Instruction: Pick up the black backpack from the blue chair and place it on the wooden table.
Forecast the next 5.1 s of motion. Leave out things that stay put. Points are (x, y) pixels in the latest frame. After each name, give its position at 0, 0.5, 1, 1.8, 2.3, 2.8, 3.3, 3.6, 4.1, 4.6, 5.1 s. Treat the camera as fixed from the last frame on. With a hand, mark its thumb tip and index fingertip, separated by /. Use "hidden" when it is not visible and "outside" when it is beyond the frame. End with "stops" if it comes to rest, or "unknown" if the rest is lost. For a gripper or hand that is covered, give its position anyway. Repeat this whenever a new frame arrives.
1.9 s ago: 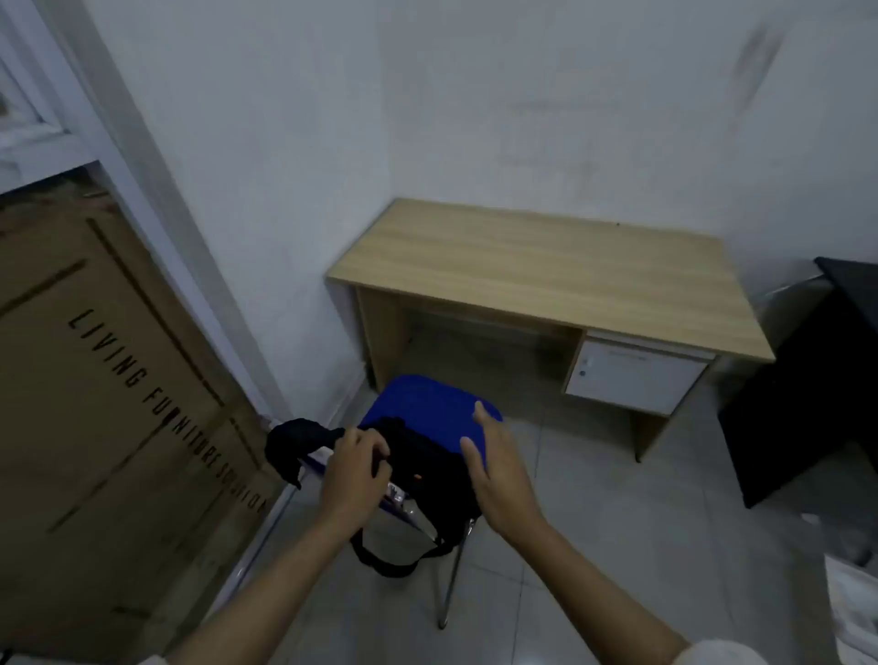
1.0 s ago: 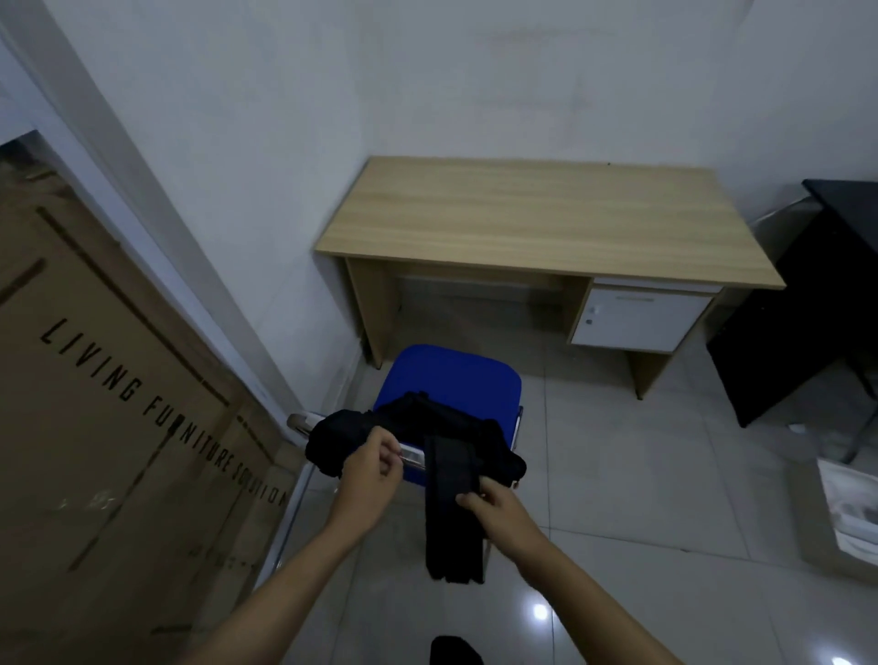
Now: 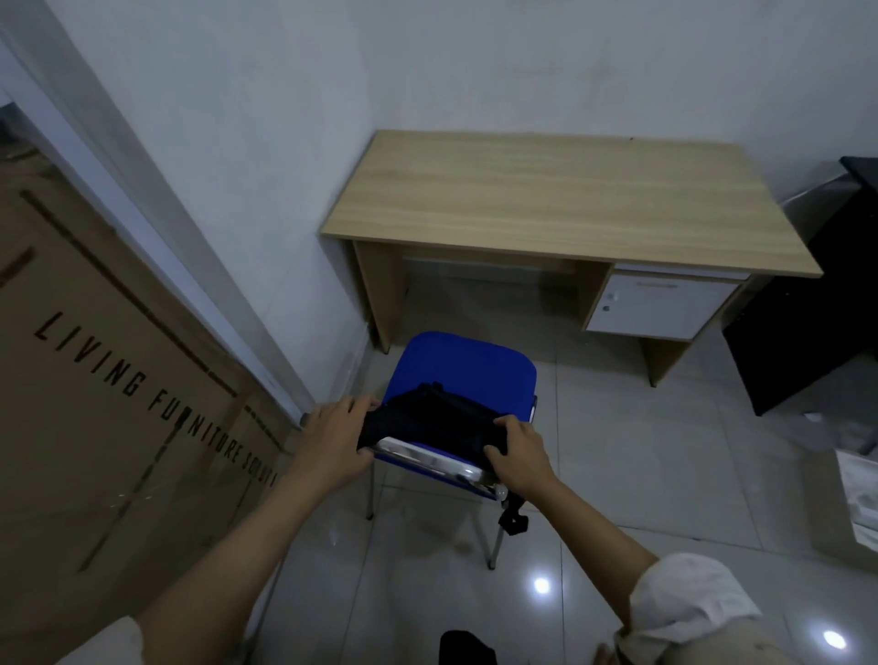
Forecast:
black backpack: (434, 422) (428, 415) (445, 416) (483, 421) (513, 395) (594, 424) (748, 393) outside outside (814, 128) (786, 92)
left hand: (365, 450)/(372, 405) (332, 401)/(360, 367) (398, 411)/(404, 381) (451, 405)/(462, 407) (499, 315)/(506, 329) (593, 272)/(616, 284) (680, 255)/(695, 206) outside/(772, 283) (798, 197)/(797, 160) (736, 104)/(749, 79) (747, 57)/(760, 46)
right hand: (487, 447)/(497, 421) (490, 452)/(504, 429) (496, 456)/(505, 441) (517, 451)/(513, 442) (546, 411)/(575, 372) (613, 359)/(678, 305) (712, 295)/(704, 290) (812, 224)/(804, 214) outside (866, 89)/outside (799, 117)/(804, 134)

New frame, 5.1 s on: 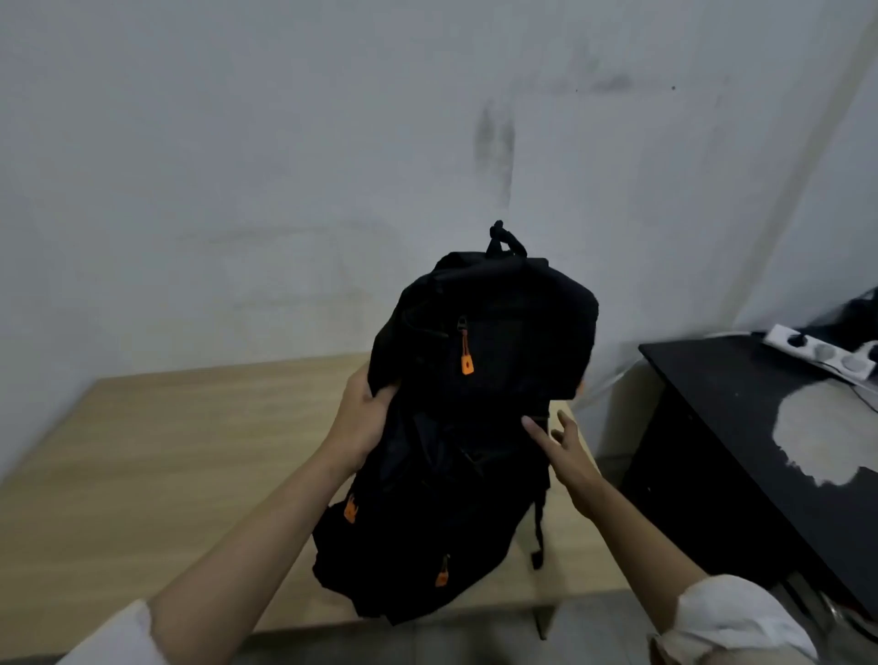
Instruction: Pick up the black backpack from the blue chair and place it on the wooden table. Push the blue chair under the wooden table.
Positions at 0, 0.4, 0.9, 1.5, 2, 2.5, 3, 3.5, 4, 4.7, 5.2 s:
black backpack: (460, 439) (472, 389) (466, 401) (457, 411) (453, 411) (453, 410) (452, 405) stops
left hand: (407, 373)/(418, 358) (430, 325)/(434, 320) (423, 338)/(406, 326) (439, 416)/(416, 386) (432, 421)/(420, 389) (454, 445)/(433, 423) (414, 480)/(405, 443) (353, 629)/(354, 587) outside outside unknown
right hand: (522, 419)/(553, 409) (529, 349)/(523, 368) (514, 347)/(520, 370) (483, 385)/(496, 365) (469, 396)/(486, 367) (461, 430)/(459, 412) (453, 443)/(458, 425) (385, 612)/(394, 553) outside unknown

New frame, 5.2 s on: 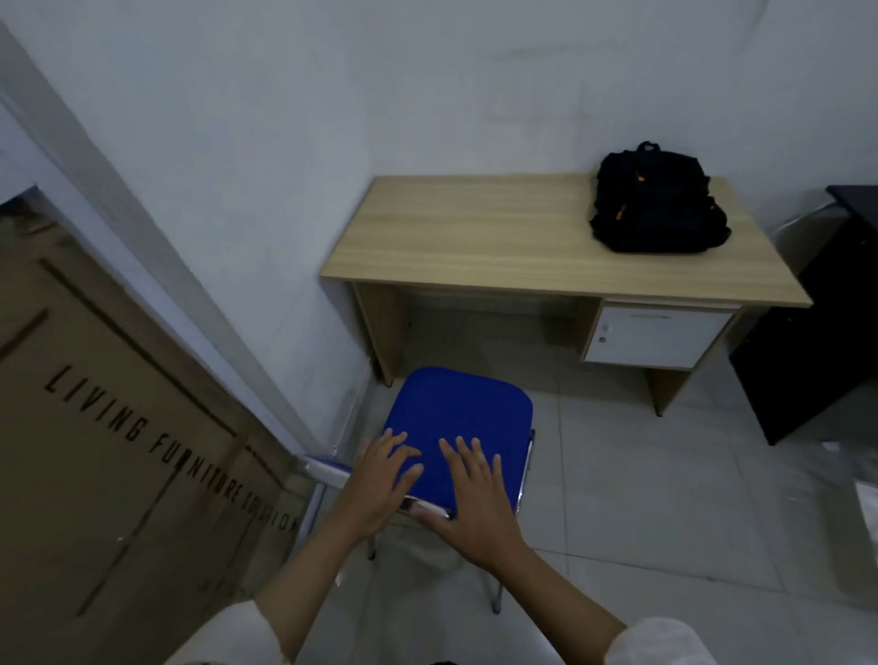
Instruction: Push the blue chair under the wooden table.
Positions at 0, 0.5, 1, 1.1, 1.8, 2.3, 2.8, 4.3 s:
blue chair with metal frame: (457, 432) (461, 433) (465, 431) (466, 429) (474, 403) (479, 382) (480, 364) (507, 369)
left hand: (422, 465)/(419, 452) (348, 485)/(368, 463) (362, 470)/(379, 460) (363, 468)/(390, 451) (399, 410)/(436, 362) (469, 374)/(458, 321) (448, 355)/(459, 299) (468, 274)/(484, 240)
right hand: (411, 506)/(445, 438) (432, 514)/(423, 472) (444, 494)/(435, 483) (452, 489)/(442, 476) (485, 440)/(478, 372) (482, 372)/(492, 325) (493, 352)/(495, 299) (518, 286)/(509, 243)

